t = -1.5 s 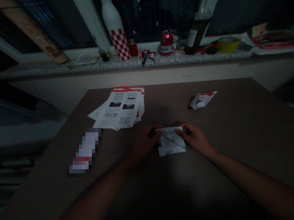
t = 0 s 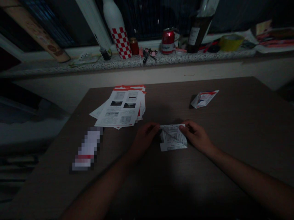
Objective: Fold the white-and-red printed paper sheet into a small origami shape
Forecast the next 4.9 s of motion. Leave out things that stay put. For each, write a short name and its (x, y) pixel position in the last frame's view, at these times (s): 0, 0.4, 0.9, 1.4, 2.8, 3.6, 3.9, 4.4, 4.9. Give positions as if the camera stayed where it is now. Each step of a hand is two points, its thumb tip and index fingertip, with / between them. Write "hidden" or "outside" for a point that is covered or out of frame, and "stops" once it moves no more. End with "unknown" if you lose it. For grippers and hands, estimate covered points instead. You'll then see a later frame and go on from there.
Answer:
left hand: (160, 126)/(161, 128) (159, 126)/(160, 129) (160, 128)/(162, 127) (160, 126)/(160, 129) (164, 131)/(163, 133) (166, 150)/(169, 138) (167, 152)/(170, 139) (170, 154)/(174, 142) (169, 153)/(172, 140)
right hand: (179, 127)/(179, 129) (180, 126)/(180, 129) (180, 126)/(181, 128) (179, 126)/(180, 129) (174, 130)/(174, 127) (174, 130)/(175, 129) (174, 130)/(174, 129) (174, 130)/(173, 129) (180, 157)/(171, 140)

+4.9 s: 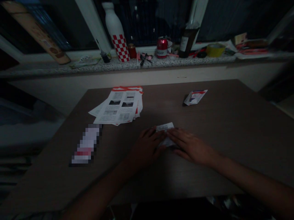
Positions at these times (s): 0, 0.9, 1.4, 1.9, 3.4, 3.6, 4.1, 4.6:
white-and-red printed origami paper: (166, 134) (165, 128) (166, 130) (166, 131) (165, 126) (166, 125) (166, 129) (166, 132)
left hand: (165, 147)/(168, 135) (164, 140)/(168, 130) (163, 140)/(166, 130) (162, 136)/(166, 129) (154, 134)/(157, 130) (152, 129)/(155, 128) (153, 129)/(154, 128) (154, 130)/(154, 130)
right hand: (175, 150)/(166, 134) (176, 145)/(169, 129) (184, 150)/(176, 133) (179, 137)/(174, 133) (178, 128)/(172, 126) (180, 125)/(177, 126) (177, 126)/(175, 126) (176, 127)/(173, 125)

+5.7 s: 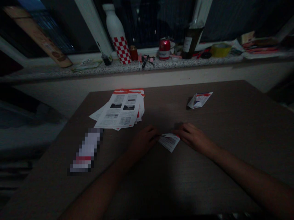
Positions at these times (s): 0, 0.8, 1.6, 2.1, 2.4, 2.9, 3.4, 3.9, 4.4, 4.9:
white-and-red printed origami paper: (170, 141) (171, 142) (170, 142) (169, 139) (171, 144) (171, 146) (171, 147) (172, 148) (171, 147) (168, 145)
left hand: (158, 137)/(161, 136) (161, 145)/(165, 139) (163, 144)/(166, 136) (163, 133)/(161, 130) (165, 135)/(165, 132) (166, 134)/(164, 137) (166, 133)/(164, 137) (164, 132)/(164, 137) (167, 137)/(167, 138) (164, 134)/(162, 135)
right hand: (179, 136)/(172, 132) (180, 144)/(170, 139) (174, 143)/(170, 137) (174, 144)/(172, 136) (172, 139)/(172, 143) (169, 140)/(171, 143) (170, 140)/(175, 147) (170, 142)/(175, 147) (171, 143)/(175, 151) (175, 143)/(174, 151)

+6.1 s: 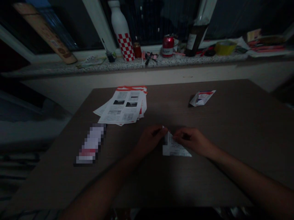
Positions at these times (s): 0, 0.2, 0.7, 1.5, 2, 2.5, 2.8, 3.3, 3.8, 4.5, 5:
white-and-red printed origami paper: (173, 145) (172, 147) (171, 140) (175, 132) (172, 135) (170, 136) (170, 136) (168, 136) (169, 139) (169, 137) (171, 135)
left hand: (168, 129)/(167, 136) (167, 128)/(166, 136) (167, 129)/(166, 130) (171, 135)/(168, 131) (173, 135)/(169, 130) (170, 133)/(166, 127) (171, 135)/(167, 125) (165, 135)/(166, 125) (162, 139)/(168, 129) (161, 144)/(171, 138) (166, 148)/(175, 139)
right hand: (173, 138)/(175, 142) (171, 139)/(173, 142) (173, 136)/(175, 141) (176, 131)/(174, 132) (173, 135)/(170, 129) (172, 138)/(169, 130) (171, 139)/(170, 130) (173, 138)/(170, 129) (177, 138)/(171, 129) (180, 139)/(170, 137) (179, 139)/(171, 137)

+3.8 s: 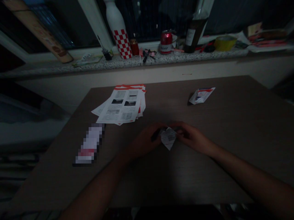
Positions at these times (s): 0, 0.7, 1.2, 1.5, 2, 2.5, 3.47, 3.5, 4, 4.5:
white-and-red printed origami paper: (169, 137) (168, 136) (170, 134) (170, 133) (172, 133) (171, 132) (171, 132) (170, 132) (173, 130) (174, 131)
left hand: (161, 138)/(168, 127) (160, 143)/(170, 137) (166, 146)/(174, 138) (167, 149)/(176, 138) (170, 152)/(177, 138) (172, 156)/(178, 142) (171, 154)/(177, 142) (171, 154)/(177, 142) (170, 148)/(177, 141) (168, 140)/(173, 131)
right hand: (176, 137)/(170, 128) (179, 137)/(169, 136) (179, 138)/(171, 136) (177, 138)/(168, 130) (176, 134)/(166, 123) (177, 134)/(167, 124) (175, 134)/(167, 123) (175, 134)/(167, 123) (176, 134)/(170, 119) (175, 134)/(172, 122)

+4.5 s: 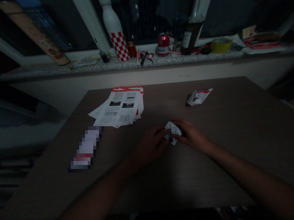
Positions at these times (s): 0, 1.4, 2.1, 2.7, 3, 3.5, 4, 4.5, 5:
white-and-red printed origami paper: (172, 133) (170, 140) (164, 124) (165, 128) (166, 129) (167, 130) (165, 128) stops
left hand: (167, 142)/(171, 133) (167, 134)/(164, 136) (143, 121)/(143, 124) (147, 129)/(152, 124) (153, 136)/(159, 130) (155, 137)/(165, 131) (156, 136)/(165, 128) (160, 137)/(165, 128) (159, 141)/(167, 131)
right hand: (174, 135)/(170, 124) (172, 133)/(172, 136) (183, 121)/(184, 122) (181, 123)/(183, 125) (182, 124)/(182, 123) (179, 132)/(169, 127) (175, 139)/(167, 125) (172, 134)/(165, 126) (172, 132)/(165, 126)

